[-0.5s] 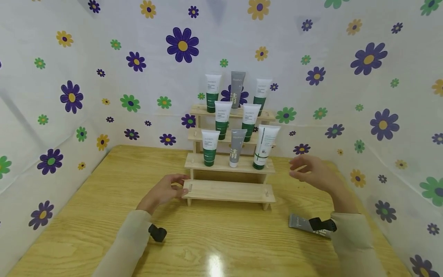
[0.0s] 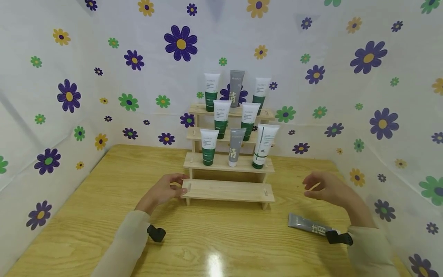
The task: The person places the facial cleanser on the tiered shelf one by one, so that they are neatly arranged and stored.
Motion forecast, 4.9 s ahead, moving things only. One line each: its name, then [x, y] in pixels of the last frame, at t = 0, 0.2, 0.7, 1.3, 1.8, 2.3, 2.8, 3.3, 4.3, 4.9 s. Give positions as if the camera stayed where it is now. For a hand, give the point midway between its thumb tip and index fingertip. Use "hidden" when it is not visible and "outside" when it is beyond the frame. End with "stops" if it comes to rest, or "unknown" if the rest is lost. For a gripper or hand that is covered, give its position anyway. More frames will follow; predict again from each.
gray facial cleanser tube: [312, 226] [312, 226] [312, 226] [314, 228] [314, 226] [311, 216] [311, 223] [305, 218] [293, 195] [289, 189]
right hand: [301, 189] [304, 196] [309, 216] [309, 222] [308, 219] [308, 221] [307, 220] [303, 215] [291, 193] [289, 186]

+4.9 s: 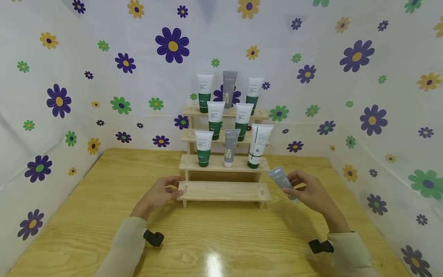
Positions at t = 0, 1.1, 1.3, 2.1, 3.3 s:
gray facial cleanser tube: [284, 184] [253, 171] [245, 172] [231, 177] hidden
right hand: [284, 184] [254, 171] [246, 171] [232, 177] unknown

